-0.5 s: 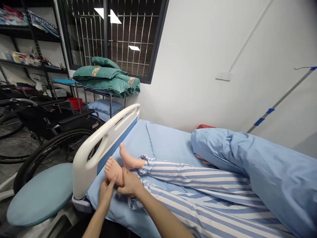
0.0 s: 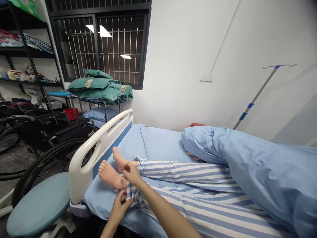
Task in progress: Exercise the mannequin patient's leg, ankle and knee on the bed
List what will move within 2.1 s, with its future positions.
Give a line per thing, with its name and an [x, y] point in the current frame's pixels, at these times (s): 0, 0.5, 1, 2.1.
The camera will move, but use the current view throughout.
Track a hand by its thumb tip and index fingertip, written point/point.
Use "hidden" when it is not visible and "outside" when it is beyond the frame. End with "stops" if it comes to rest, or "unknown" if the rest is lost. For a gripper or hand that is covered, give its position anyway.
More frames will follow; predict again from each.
blue-and-white striped pajama pants: [191, 195] [196, 195] [190, 187] [186, 181]
left hand: [132, 198]/[130, 194] [108, 176]/[106, 177] [133, 168]/[132, 162] [143, 152]/[142, 156]
right hand: [125, 173]/[122, 169] [128, 187]/[125, 171] [144, 171]/[141, 170] [140, 177]/[140, 179]

